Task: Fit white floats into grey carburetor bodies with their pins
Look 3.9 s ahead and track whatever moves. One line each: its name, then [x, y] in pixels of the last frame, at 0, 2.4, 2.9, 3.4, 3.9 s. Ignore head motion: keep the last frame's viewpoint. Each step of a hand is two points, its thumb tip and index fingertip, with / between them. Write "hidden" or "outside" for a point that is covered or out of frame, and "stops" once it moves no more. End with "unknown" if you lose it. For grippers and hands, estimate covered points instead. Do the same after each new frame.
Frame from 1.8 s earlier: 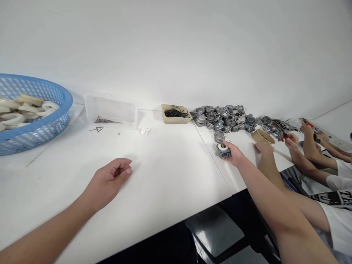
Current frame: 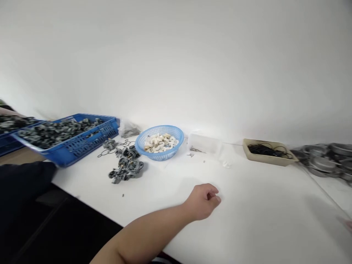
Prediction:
grey carburetor body: [133, 168] [196, 194] [233, 195] stops
left hand: [219, 198]/[218, 195] [199, 203]/[191, 171] [231, 208]/[226, 169] [229, 199]/[223, 176] [221, 196]/[219, 176]

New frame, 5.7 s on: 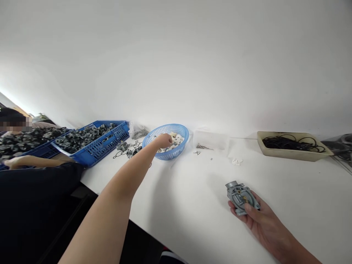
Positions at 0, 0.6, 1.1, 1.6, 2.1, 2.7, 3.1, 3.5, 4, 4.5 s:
grey carburetor body: [242, 198] [243, 198] [241, 194] [246, 197] [241, 194] [245, 196] [245, 197] [247, 197] [251, 200] [253, 201]
white plastic float: hidden hidden [211, 174] [236, 197] [241, 201] [243, 203] [242, 201] [244, 203] [247, 209] [250, 211]
left hand: [174, 141]/[173, 140] [170, 142]/[167, 139] [217, 176]/[211, 172] [243, 207]/[236, 189] [252, 209]/[239, 193] [254, 212]/[239, 202] [252, 211]/[239, 201] [250, 213]/[240, 199] [252, 216]/[243, 200] [254, 218]/[243, 201]
right hand: [244, 199]/[239, 190] [244, 200]/[240, 190] [244, 199]/[240, 191] [255, 198]/[247, 190] [248, 201]/[239, 187] [254, 205]/[242, 191] [252, 205]/[244, 194] [249, 205]/[238, 195] [253, 214]/[246, 187] [251, 215]/[248, 188]

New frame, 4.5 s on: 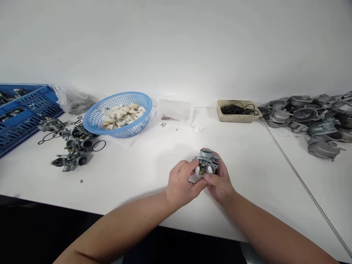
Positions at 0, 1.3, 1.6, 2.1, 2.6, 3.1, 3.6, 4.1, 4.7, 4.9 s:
grey carburetor body: [207, 162] [204, 166] [206, 164] [205, 166] [205, 167] [205, 168] [204, 166] stops
white plastic float: [204, 170] [203, 171] [203, 171] [199, 169] [195, 162] [194, 166] [196, 172] [202, 169] stops
left hand: [206, 175]/[200, 163] [202, 175]/[198, 178] [198, 172]/[197, 169] [195, 177]/[194, 173] [197, 171]/[192, 170] [200, 173]/[192, 170] [211, 179]/[198, 168] [212, 173]/[195, 169] [208, 170]/[193, 166] [208, 169]/[192, 168]
right hand: [204, 174]/[205, 151] [212, 156]/[203, 158] [214, 152]/[203, 155] [212, 154]/[204, 159] [211, 155]/[204, 157] [210, 156]/[203, 158] [209, 155]/[201, 161] stops

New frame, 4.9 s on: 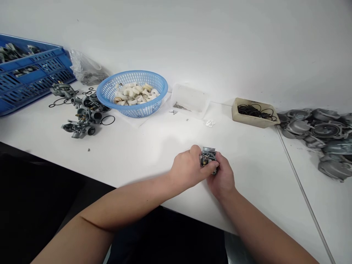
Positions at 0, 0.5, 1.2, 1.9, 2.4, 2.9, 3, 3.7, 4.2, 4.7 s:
white plastic float: [206, 163] [208, 163] [212, 163] [210, 159] [210, 159] [210, 159] [209, 159] [210, 157] [209, 159] [212, 158]
left hand: [214, 162]/[198, 158] [215, 162]/[199, 158] [205, 164]/[207, 162] [202, 155]/[205, 153] [206, 159]/[207, 152] [204, 159]/[206, 152] [204, 159]/[205, 153] [207, 157]/[205, 151] [210, 160]/[204, 150] [205, 153]/[201, 147]
right hand: [216, 150]/[207, 154] [220, 150]/[209, 153] [222, 149]/[211, 151] [216, 157]/[210, 148] [214, 154]/[209, 146] [214, 155]/[211, 147] [214, 154]/[209, 147] [216, 152]/[210, 147] [213, 155]/[207, 149] [217, 153]/[209, 148]

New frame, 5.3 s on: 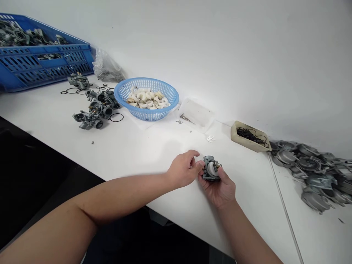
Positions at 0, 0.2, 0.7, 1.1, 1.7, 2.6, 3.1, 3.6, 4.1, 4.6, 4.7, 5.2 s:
left hand: [202, 161]/[199, 156] [201, 158]/[198, 152] [188, 129]/[185, 129] [187, 118]/[187, 121] [177, 126]/[177, 118] [178, 125]/[176, 122] [176, 124]/[174, 123] [175, 128]/[173, 126] [165, 172]/[165, 171] [153, 212]/[161, 212] [154, 213]/[159, 214] [176, 187]/[177, 189]
right hand: [219, 166]/[209, 162] [218, 166]/[209, 162] [213, 168]/[209, 161] [213, 168]/[208, 159] [212, 169]/[208, 160] [212, 169]/[208, 160] [212, 169]/[209, 160] [212, 169]/[209, 159] [211, 170]/[210, 161] [211, 170]/[210, 162] [211, 170]/[210, 161] [214, 171]/[209, 161]

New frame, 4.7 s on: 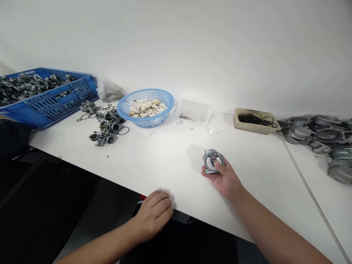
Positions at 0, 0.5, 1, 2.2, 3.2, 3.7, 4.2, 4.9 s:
left hand: [169, 208]/[174, 209] [183, 181]/[184, 183] [207, 154]/[211, 158] [201, 159]/[207, 159] [202, 159]/[208, 158] [207, 171]/[216, 170] [209, 178]/[215, 176] [207, 176]/[215, 176]
right hand: [214, 160]/[213, 153] [217, 161]/[212, 153] [219, 161]/[209, 153] [218, 164]/[209, 152] [215, 160]/[209, 154] [221, 157]/[214, 154] [221, 160]/[215, 154] [222, 160]/[216, 153]

